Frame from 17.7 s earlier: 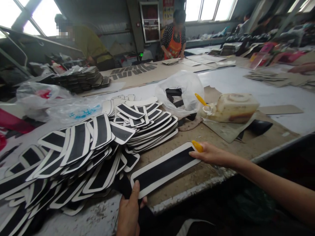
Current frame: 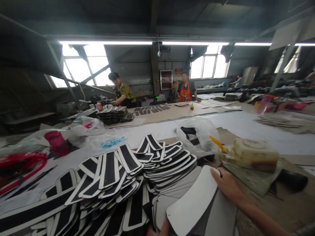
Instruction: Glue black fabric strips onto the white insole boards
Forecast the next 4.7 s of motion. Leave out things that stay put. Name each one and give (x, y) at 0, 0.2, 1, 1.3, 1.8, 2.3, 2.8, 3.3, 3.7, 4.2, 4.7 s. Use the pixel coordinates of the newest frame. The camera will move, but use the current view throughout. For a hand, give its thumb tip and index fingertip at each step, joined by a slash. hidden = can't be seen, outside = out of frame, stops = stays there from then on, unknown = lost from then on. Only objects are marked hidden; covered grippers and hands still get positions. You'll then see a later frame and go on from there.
bunch of black fabric strips: hidden hidden (150, 221) (152, 224) (153, 223) (152, 226) (156, 230) (158, 228) (159, 233) hidden hidden
stack of plain white insole boards: (192, 200) (195, 202) (197, 207) (193, 206) (190, 209) (196, 211) (203, 218) (202, 210) (200, 210) (199, 215) (199, 214)
right hand: (211, 168)/(214, 176) (219, 172)/(221, 181) (239, 163)/(239, 173) (210, 155)/(210, 160) (201, 161)/(204, 161) (211, 179)/(207, 172) (234, 220)/(230, 199) (235, 220)/(226, 193) (229, 188)/(220, 183) (225, 193)/(217, 191) (220, 192)/(216, 191)

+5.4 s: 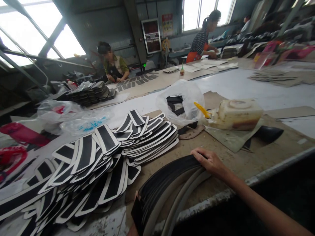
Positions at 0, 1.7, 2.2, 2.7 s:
yellow-handled glue brush: (204, 111) (204, 106) (220, 103) (233, 129)
right hand: (194, 153)/(191, 157) (202, 108)/(202, 108) (215, 103)/(218, 106) (235, 122)/(234, 125)

